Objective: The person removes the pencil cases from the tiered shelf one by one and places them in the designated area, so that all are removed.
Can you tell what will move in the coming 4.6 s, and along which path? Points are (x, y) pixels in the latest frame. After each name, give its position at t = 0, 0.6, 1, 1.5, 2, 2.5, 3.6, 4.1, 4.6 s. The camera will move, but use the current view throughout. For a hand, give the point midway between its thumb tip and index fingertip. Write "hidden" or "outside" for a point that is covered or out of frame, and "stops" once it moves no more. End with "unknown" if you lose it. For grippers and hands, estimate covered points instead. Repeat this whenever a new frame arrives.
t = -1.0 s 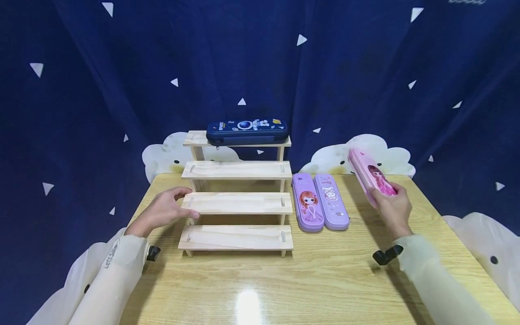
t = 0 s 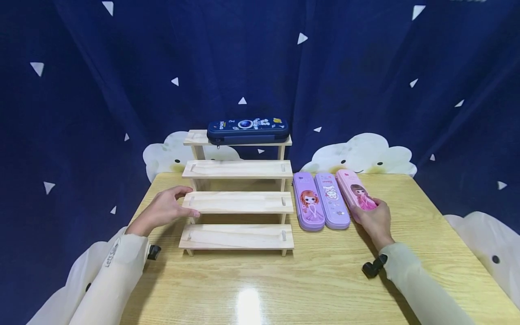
pink princess pencil case: (355, 194) (356, 195) (357, 196) (357, 197) (363, 205) stops
right hand: (365, 202) (364, 204) (364, 205) (372, 194) (391, 140) (371, 95) (269, 120) (264, 129) (266, 132)

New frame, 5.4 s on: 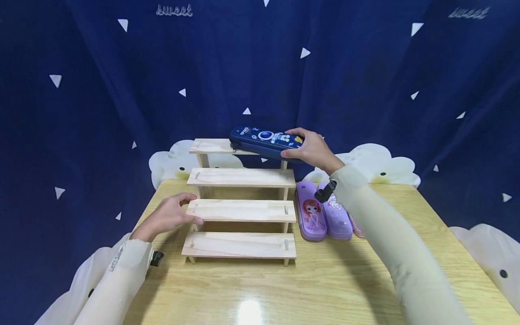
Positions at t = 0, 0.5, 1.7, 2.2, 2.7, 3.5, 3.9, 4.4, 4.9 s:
dark blue astronaut pencil case: (267, 143) (299, 146) (357, 152) (381, 157) (396, 171) (392, 197) (387, 200) (383, 202) (382, 203)
right hand: (286, 143) (316, 147) (372, 154) (397, 161) (412, 176) (409, 202) (403, 206) (397, 211) (394, 211)

